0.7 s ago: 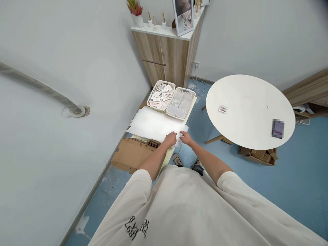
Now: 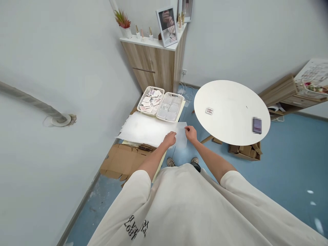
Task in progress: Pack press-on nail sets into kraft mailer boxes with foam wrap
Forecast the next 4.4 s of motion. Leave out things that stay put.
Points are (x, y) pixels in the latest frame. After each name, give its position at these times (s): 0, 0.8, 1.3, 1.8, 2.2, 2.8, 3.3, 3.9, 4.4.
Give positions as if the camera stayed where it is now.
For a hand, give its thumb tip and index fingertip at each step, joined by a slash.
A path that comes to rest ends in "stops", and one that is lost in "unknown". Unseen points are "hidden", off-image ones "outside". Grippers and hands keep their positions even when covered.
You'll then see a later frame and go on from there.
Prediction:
white foam wrap sheet: (162, 131) (208, 124) (216, 123) (216, 122) (221, 122) (225, 118) stops
clear press-on nail case: (209, 111) (209, 111) (209, 111) (209, 111) (209, 111) (209, 111) (209, 111) (210, 111) (228, 117)
left hand: (174, 137)/(176, 135) (210, 128)/(210, 125) (219, 130)/(218, 126) (217, 128)/(218, 125) (218, 124)/(219, 123) (223, 125)/(224, 124) (224, 121)/(224, 120) (210, 111)/(213, 110) (228, 119)/(231, 116)
right hand: (188, 130)/(185, 129) (227, 122)/(225, 118) (235, 126)/(235, 122) (229, 130)/(226, 126) (231, 130)/(232, 125) (230, 126)/(228, 123) (234, 126)/(232, 123) (233, 128)/(230, 125) (234, 131)/(229, 126)

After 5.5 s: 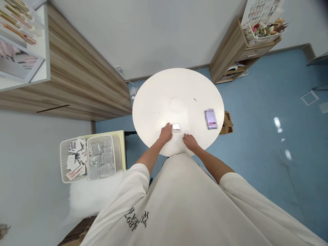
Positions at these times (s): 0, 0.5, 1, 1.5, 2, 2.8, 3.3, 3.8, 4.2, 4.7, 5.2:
left hand: (170, 133)/(173, 126) (172, 141)/(173, 136) (171, 142)/(173, 137) (171, 140)/(172, 139) (171, 134)/(172, 134) (175, 133)/(179, 129) (174, 132)/(178, 126) (175, 143)/(177, 138) (174, 138)/(176, 135) (175, 132)/(176, 125) (174, 135)/(176, 125)
right hand: (186, 142)/(183, 140) (185, 140)/(182, 138) (186, 141)/(183, 139) (188, 140)/(185, 139) (186, 135)/(185, 135) (185, 126)/(185, 128) (186, 130)/(183, 124) (182, 141)/(178, 140) (180, 137)/(178, 136) (178, 127)/(177, 127) (185, 126)/(186, 121)

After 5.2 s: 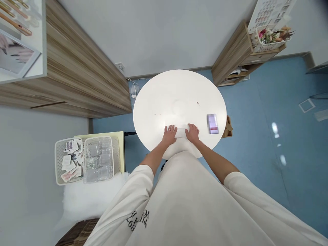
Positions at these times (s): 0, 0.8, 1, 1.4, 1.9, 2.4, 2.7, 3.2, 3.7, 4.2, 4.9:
white foam wrap sheet: (179, 127) (177, 129) (177, 128) (175, 129) (172, 130) (172, 130) (172, 128) (176, 127) (177, 129) (177, 128) (175, 134)
left hand: (175, 138)/(178, 128) (176, 145)/(181, 138) (175, 145)/(180, 138) (173, 144)/(179, 139) (168, 139)/(168, 134) (170, 137)/(168, 136) (171, 138)/(169, 136) (177, 137)/(176, 135) (174, 139)/(177, 135) (174, 140)/(179, 135) (175, 143)/(176, 139)
right hand: (187, 130)/(188, 125) (187, 137)/(189, 136) (187, 137)/(189, 134) (181, 138)/(180, 135) (179, 138)/(178, 132) (178, 137)/(178, 132) (178, 137)/(178, 131) (180, 138)/(179, 131) (183, 141)/(178, 135) (184, 143)/(178, 135) (180, 142)/(178, 141)

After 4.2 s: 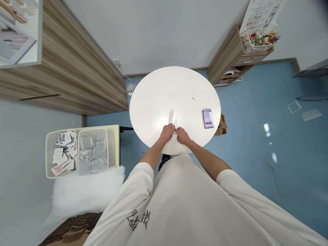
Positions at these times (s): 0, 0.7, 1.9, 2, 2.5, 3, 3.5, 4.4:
white foam wrap sheet: (173, 122) (171, 128) (171, 125) (170, 125) (148, 124) stops
left hand: (170, 134)/(175, 128) (171, 136)/(172, 132) (168, 139)/(172, 129) (167, 138)/(171, 128) (147, 138)/(148, 126) (145, 137)/(147, 126) (152, 145)/(151, 134) (146, 194)/(140, 185)
right hand: (179, 137)/(174, 129) (176, 135)/(174, 134) (176, 131)/(174, 125) (174, 132)/(173, 125) (154, 131)/(151, 124) (158, 131)/(156, 127) (167, 138)/(165, 133) (153, 180)/(149, 175)

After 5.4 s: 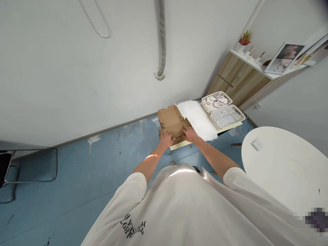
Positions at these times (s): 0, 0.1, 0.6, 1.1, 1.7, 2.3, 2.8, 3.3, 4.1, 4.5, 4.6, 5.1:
kraft mailer box: (172, 123) (172, 123) (173, 121) (183, 113) (251, 129) (293, 176) (288, 171) (280, 168) stops
left hand: (174, 138)/(172, 137) (173, 137)/(172, 137) (174, 136)/(176, 136) (181, 129)/(185, 121) (244, 142)/(252, 136) (285, 180)/(289, 176) (277, 171)/(278, 170) (269, 167)/(275, 168) (271, 170)/(272, 170) (273, 169)/(276, 170) (273, 169)/(278, 170) (275, 170)/(283, 171)
right hand: (183, 135)/(181, 132) (183, 135)/(181, 131) (185, 132)/(182, 127) (195, 121)/(193, 112) (261, 149)/(268, 137) (299, 194)/(304, 187) (291, 189)/(290, 182) (275, 181)/(279, 176) (280, 180)/(278, 176) (288, 178)/(284, 176) (295, 179)/(292, 177) (307, 179)/(299, 175)

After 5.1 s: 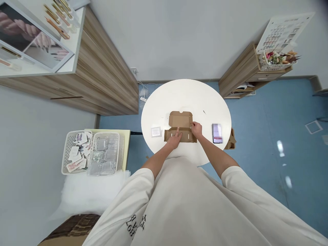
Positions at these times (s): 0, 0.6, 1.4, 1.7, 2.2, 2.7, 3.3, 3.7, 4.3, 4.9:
left hand: (179, 142)/(183, 134) (178, 142)/(180, 138) (167, 140)/(166, 132) (170, 139)/(169, 134) (177, 143)/(175, 135) (174, 143)/(173, 140) (174, 142)/(176, 135) (173, 142)/(177, 131) stops
right hand: (193, 125)/(190, 124) (183, 141)/(184, 130) (183, 142)/(184, 129) (184, 142)/(184, 129) (183, 142)/(184, 129) (184, 143)/(185, 129) (184, 142)/(185, 129) (184, 143)/(185, 130) (194, 142)/(194, 133) (190, 140)/(190, 130)

